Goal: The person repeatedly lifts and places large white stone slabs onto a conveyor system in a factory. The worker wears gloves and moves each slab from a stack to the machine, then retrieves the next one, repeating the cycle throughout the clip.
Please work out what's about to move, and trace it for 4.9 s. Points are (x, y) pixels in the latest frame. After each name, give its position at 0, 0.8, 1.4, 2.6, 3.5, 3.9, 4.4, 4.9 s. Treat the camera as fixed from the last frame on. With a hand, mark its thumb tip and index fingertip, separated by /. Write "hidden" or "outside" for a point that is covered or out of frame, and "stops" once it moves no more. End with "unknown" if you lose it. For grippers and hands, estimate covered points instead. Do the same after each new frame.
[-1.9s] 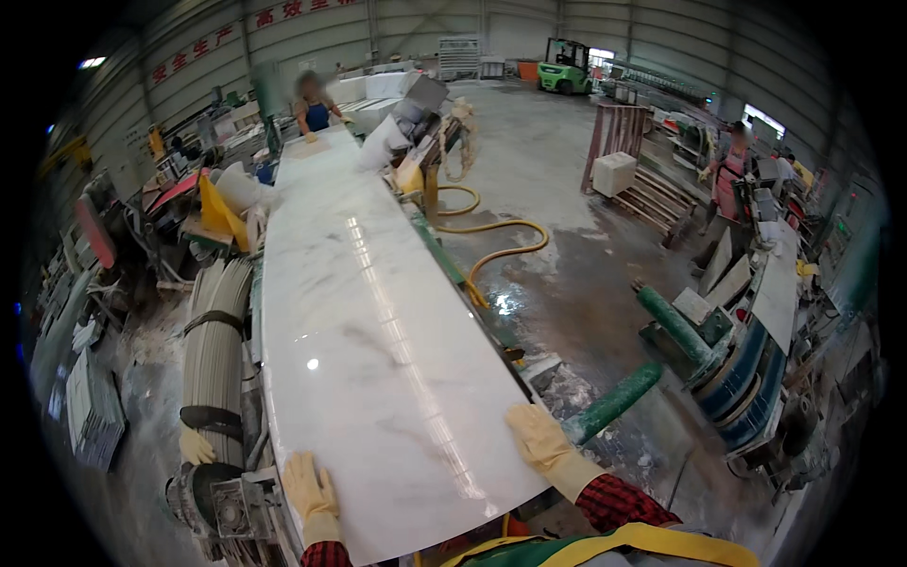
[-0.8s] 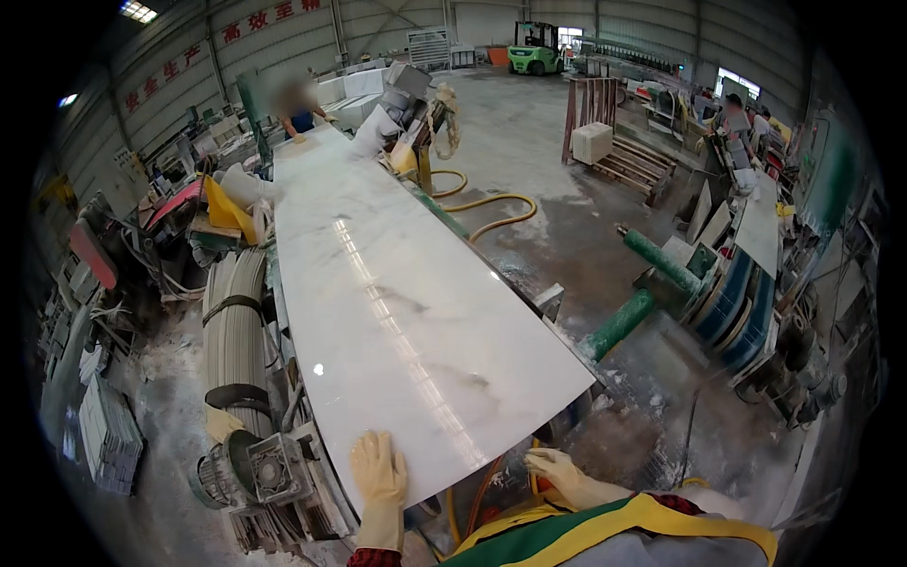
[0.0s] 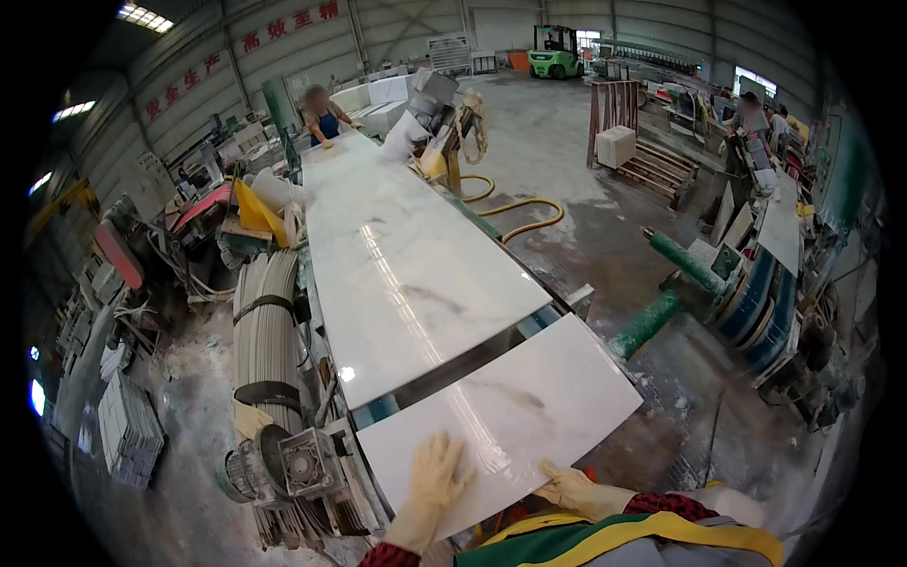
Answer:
white marble slab with grey veins: (499, 422) (496, 417) (575, 352) (744, 351) (755, 331) (761, 313) (767, 300) (759, 306)
left hand: (470, 471)/(458, 441) (452, 416)/(430, 412) (487, 365)/(476, 390) (712, 328)/(692, 341) (703, 341)/(690, 357) (715, 323)/(709, 335) (718, 313)/(715, 324) (717, 327)/(714, 346)
right hand: (545, 462)/(534, 471) (530, 476)/(519, 477) (596, 414)/(585, 407) (763, 380)/(766, 366) (758, 386)/(748, 394) (767, 366)/(759, 371) (772, 362)/(773, 350) (762, 379)/(751, 382)

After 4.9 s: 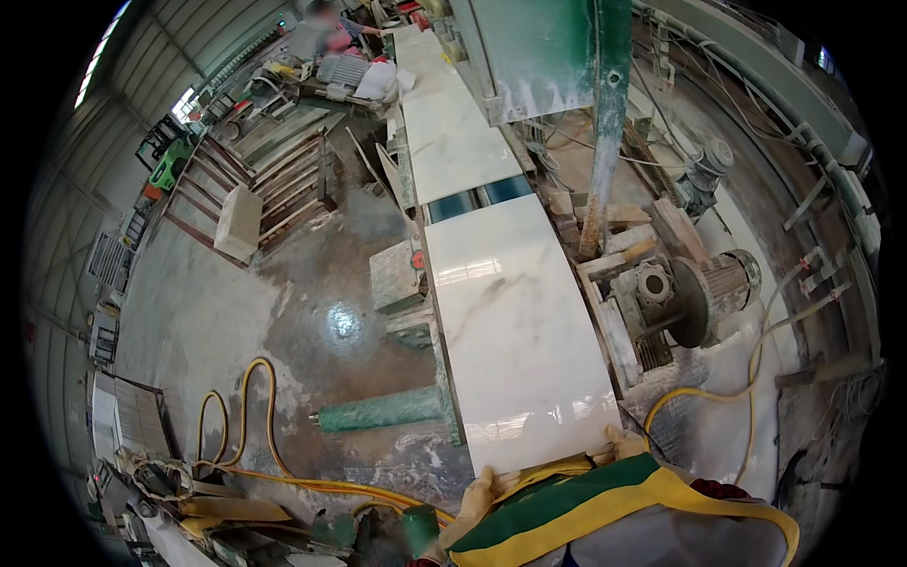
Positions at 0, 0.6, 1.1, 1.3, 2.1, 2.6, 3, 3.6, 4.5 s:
white marble slab with grey veins: (513, 320) (504, 300) (501, 287) (498, 287) (465, 292) (444, 327) (453, 335) (479, 339) (463, 348)
left hand: (489, 466)/(507, 471) (477, 423)/(499, 429) (475, 412)/(498, 422) (483, 414)/(503, 422) (494, 394)/(512, 405) (435, 468)/(452, 462) (430, 502)/(443, 493) outside/(495, 565) outside
right hand: (607, 427)/(594, 437) (594, 383)/(583, 401) (589, 380)/(577, 404) (581, 381)/(566, 404) (586, 358)/(575, 386) (482, 379)/(472, 354) (483, 377)/(472, 347) (538, 330)/(522, 318) (503, 465)/(487, 458)

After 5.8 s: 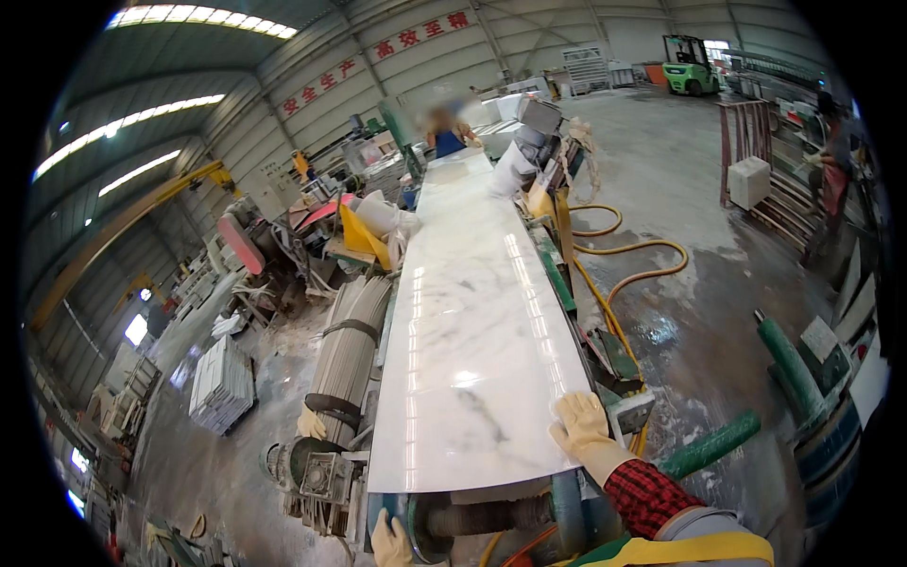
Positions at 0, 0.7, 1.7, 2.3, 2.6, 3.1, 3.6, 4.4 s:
left hand: (396, 518)/(383, 510) (409, 471)/(396, 455) (406, 464)/(391, 451) stops
right hand: (556, 428)/(562, 408) (569, 415)/(567, 396) (570, 390)/(572, 369) (579, 475)/(585, 452) (581, 478)/(588, 459) (577, 458)/(583, 451) (564, 445)/(575, 418) (560, 437)/(566, 413)

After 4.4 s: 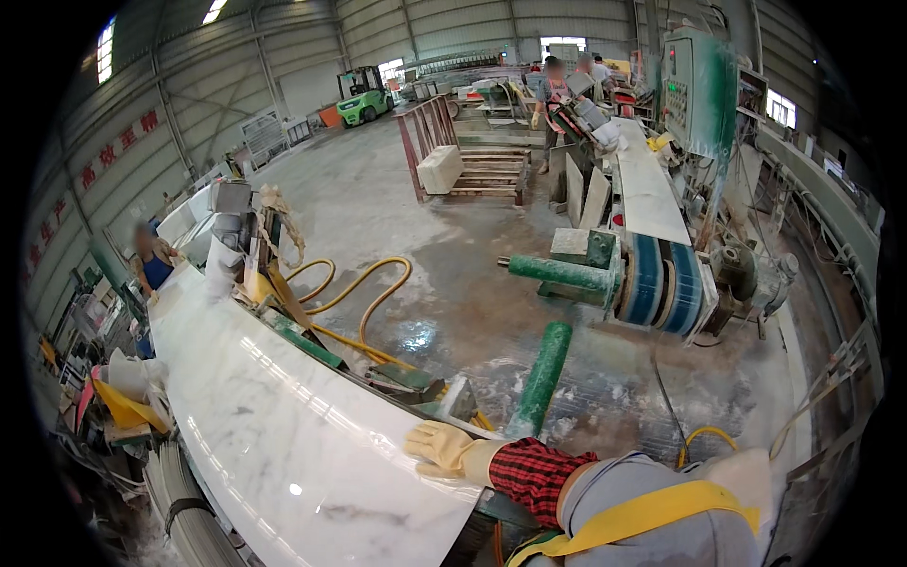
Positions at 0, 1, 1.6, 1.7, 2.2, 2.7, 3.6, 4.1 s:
right hand: (422, 467)/(408, 447) (434, 459)/(427, 446) (432, 457)/(423, 446) (431, 457)/(424, 447) (433, 458)/(423, 447) (435, 456)/(427, 449) (454, 483)/(442, 472) (488, 540)/(471, 532)

